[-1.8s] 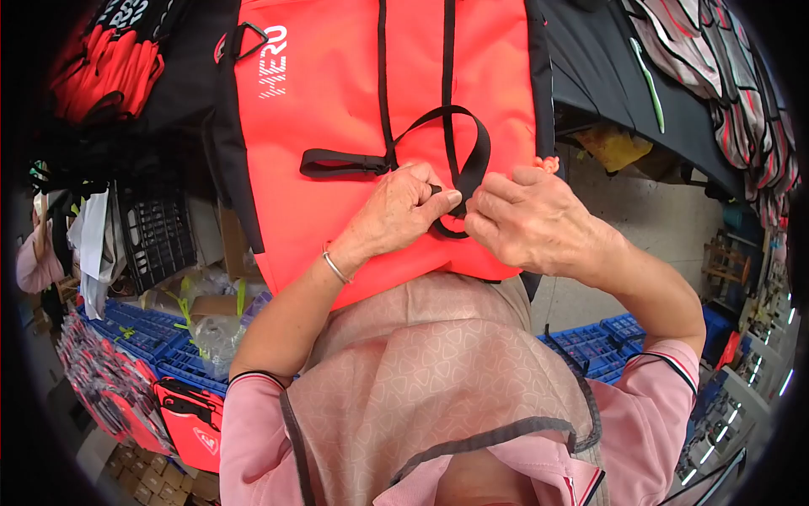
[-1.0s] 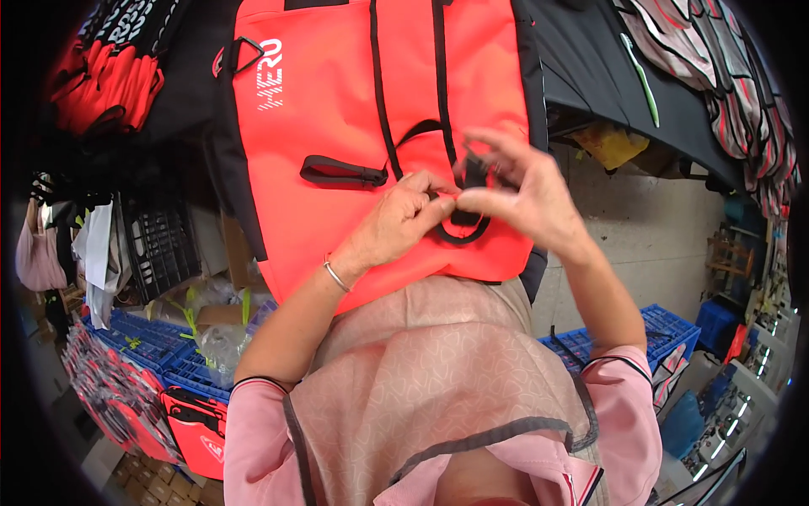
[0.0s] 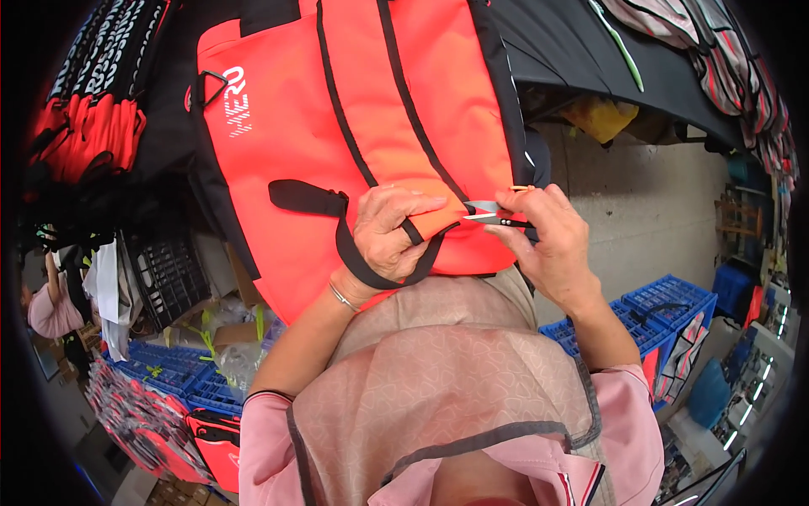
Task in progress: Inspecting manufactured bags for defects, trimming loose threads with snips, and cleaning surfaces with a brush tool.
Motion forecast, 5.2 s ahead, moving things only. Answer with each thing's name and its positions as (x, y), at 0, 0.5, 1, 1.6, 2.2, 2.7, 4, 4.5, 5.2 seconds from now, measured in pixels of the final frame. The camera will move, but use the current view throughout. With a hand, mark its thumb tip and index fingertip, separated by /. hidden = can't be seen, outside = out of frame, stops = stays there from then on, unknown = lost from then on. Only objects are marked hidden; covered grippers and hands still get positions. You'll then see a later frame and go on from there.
black thread snips with orange cord: (498, 214) (492, 223) (488, 223) (486, 222) (484, 214) (523, 186) (534, 192) (481, 190) (345, 95)
left hand: (430, 233)/(447, 214) (434, 232)/(448, 216) (431, 232)/(446, 216) (434, 231)/(446, 218) (439, 230)/(452, 212) (448, 233)/(456, 211) (446, 219)/(453, 207) (448, 213)/(453, 203) (373, 295)/(384, 284)
right hand: (490, 234)/(503, 204) (488, 237)/(503, 211) (484, 237)/(498, 209) (483, 237)/(498, 210) (471, 229)/(485, 208) (503, 193)/(521, 181) (516, 201)/(533, 182) (479, 201)/(496, 190) (350, 84)/(339, 63)

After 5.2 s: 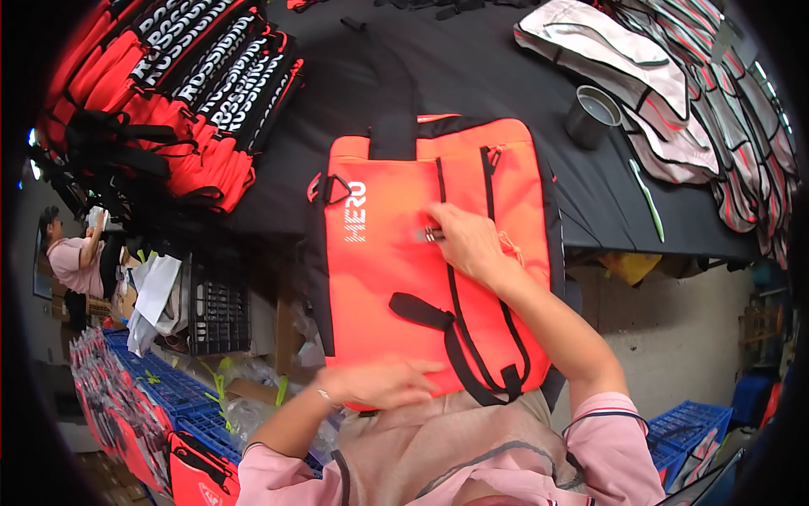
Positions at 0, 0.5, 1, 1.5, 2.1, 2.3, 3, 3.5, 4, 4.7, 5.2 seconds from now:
neon red and black HERO backpack: (436, 253) (443, 259) (449, 261) (445, 261) (454, 260) (451, 258) (451, 261) (452, 255) (439, 247) stops
black thread snips with orange cord: (434, 234) (476, 154) (464, 138) (464, 135) (487, 134) (475, 145) (451, 171) (432, 106) (419, 191) (478, 252) (486, 276)
left hand: (422, 394)/(432, 388) (386, 243)/(359, 198) (415, 209)/(406, 203) (421, 179)/(415, 179) (448, 174)/(441, 170) (432, 173)/(429, 169) (432, 173)/(427, 169) (402, 151)/(406, 165) (314, 30)/(329, 46) (458, 294)/(466, 268) (461, 305)/(462, 283)
right hand: (439, 225)/(434, 207) (461, 162)/(463, 159) (459, 152)/(468, 164) (455, 145)/(460, 154) (473, 145)/(477, 147) (466, 154)/(484, 137) (452, 175)/(464, 167) (421, 115)/(448, 108) (403, 190)/(398, 170) (455, 259)/(460, 235) (485, 245)/(469, 249)

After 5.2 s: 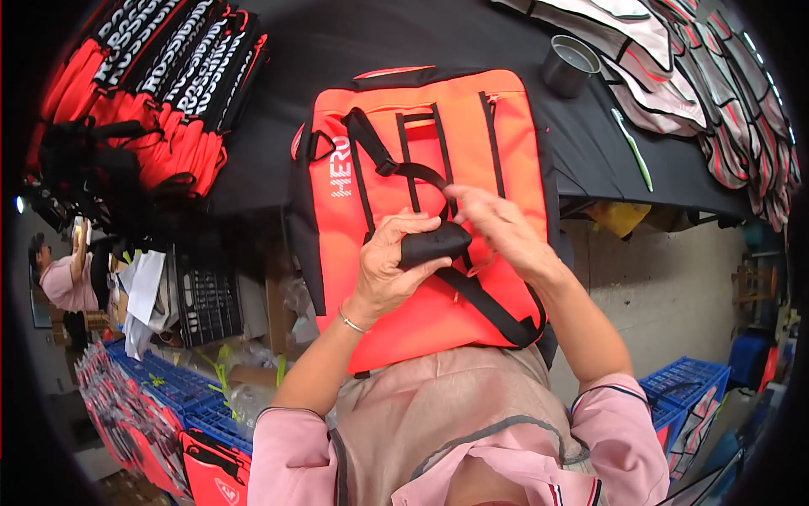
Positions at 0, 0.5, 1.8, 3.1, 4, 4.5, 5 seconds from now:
black thread snips with orange cord: (468, 232) (476, 255) (459, 307) (496, 292) (480, 319) (482, 312) (482, 311)
left hand: (445, 264)/(444, 241) (448, 268)/(452, 251) (420, 346)/(421, 335) (429, 323)/(435, 323) (429, 319)/(429, 322) (430, 317)/(437, 312) (427, 316)/(434, 314)
right hand: (465, 200)/(450, 205) (474, 260)/(487, 253) (438, 323)/(430, 291) (478, 306)/(489, 281) (491, 328)/(492, 310) (486, 323)/(493, 304) (489, 322)/(492, 305)

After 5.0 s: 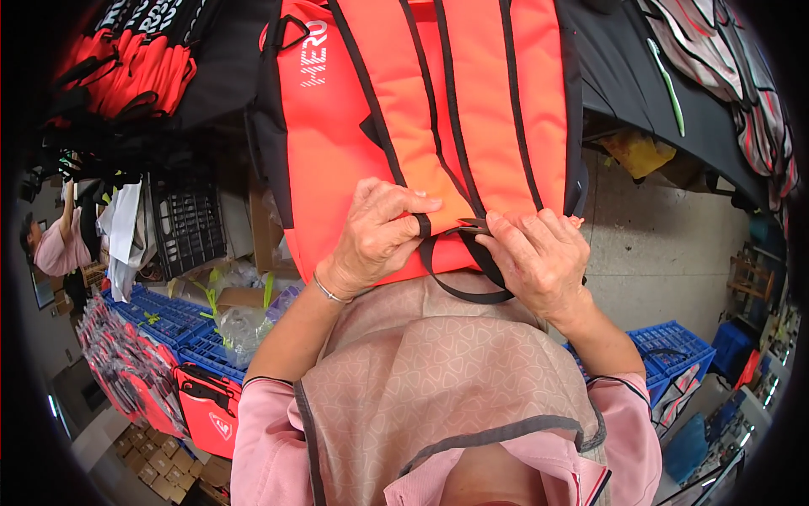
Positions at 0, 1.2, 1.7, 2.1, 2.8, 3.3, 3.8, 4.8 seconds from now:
black thread snips with orange cord: (483, 226) (483, 229) (490, 219) (503, 205) (554, 220) (440, 128) (478, 139) (472, 220)
left hand: (416, 229)/(424, 226) (417, 226)/(418, 227) (434, 241)/(436, 220) (437, 214)/(434, 214) (436, 198)/(408, 214) (449, 225)/(425, 224) (444, 216)/(434, 219) (444, 199)/(425, 214)
right hand: (491, 241)/(496, 220) (485, 240)/(495, 218) (477, 232)/(480, 215) (491, 219)/(505, 196) (548, 215)/(536, 198) (448, 129)/(442, 118) (464, 163)/(469, 124) (492, 225)/(486, 212)

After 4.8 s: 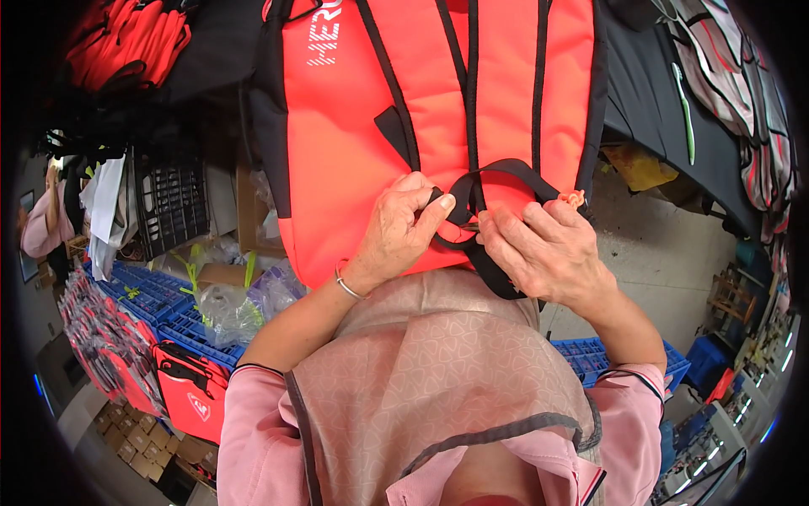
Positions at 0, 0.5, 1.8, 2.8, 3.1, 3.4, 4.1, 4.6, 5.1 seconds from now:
black thread snips with orange cord: (478, 228) hidden (469, 234) (534, 236) (531, 239) (596, 171) (627, 46) stops
green and white toothbrush: (686, 114) (686, 114) (686, 114) (686, 114) (686, 114) (686, 114) (686, 114) (699, 94) (674, 9)
left hand: (448, 200)/(426, 213) (451, 204)/(433, 215) (451, 214)/(433, 224) (448, 255)/(457, 235) (391, 260)/(360, 261) (361, 214)/(329, 215) (479, 96)/(491, 33) unknown
right hand: (497, 235)/(494, 222) (493, 247)/(493, 240) (486, 241)/(489, 230) (511, 224)/(517, 211) (498, 233)/(511, 231) (558, 151)/(564, 163) (626, 60)/(629, 53) (692, 119)/(693, 115) (679, 18)/(677, 23)

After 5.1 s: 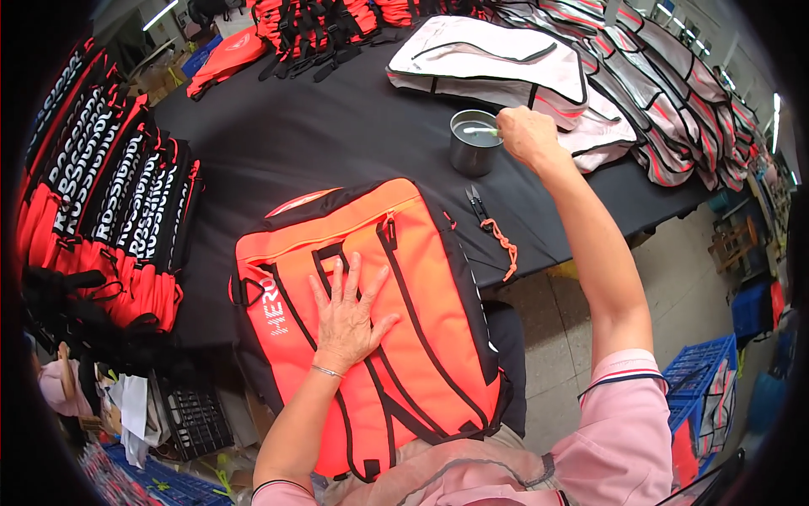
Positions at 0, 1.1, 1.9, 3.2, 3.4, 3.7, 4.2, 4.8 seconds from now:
neon red and black HERO backpack: (369, 319) (370, 306) (321, 321) (316, 327) (315, 326) (314, 329) stops
green and white toothbrush: (494, 132) (503, 146) (438, 184) (384, 210) (379, 200) (385, 211) stops
right hand: (507, 128)/(510, 132) (518, 158)/(521, 156) (447, 205)/(454, 192) (397, 239)/(411, 224) (387, 241)/(404, 224) (393, 241)/(409, 234) (390, 249)/(404, 236) (393, 247)/(402, 234)

